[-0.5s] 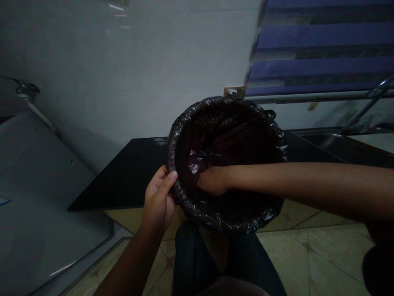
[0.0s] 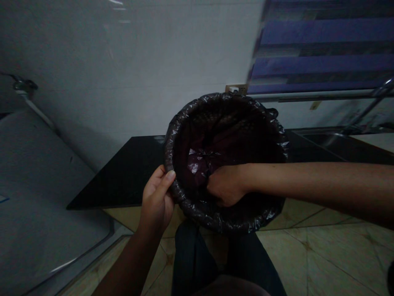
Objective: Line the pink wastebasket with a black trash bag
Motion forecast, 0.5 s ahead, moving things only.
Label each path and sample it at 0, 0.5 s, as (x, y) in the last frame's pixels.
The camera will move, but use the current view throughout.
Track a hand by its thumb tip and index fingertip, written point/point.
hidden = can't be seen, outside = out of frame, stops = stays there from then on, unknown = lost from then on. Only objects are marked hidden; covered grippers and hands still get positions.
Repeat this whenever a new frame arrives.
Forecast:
right hand: (218, 203)/(218, 198) (205, 188)/(205, 184)

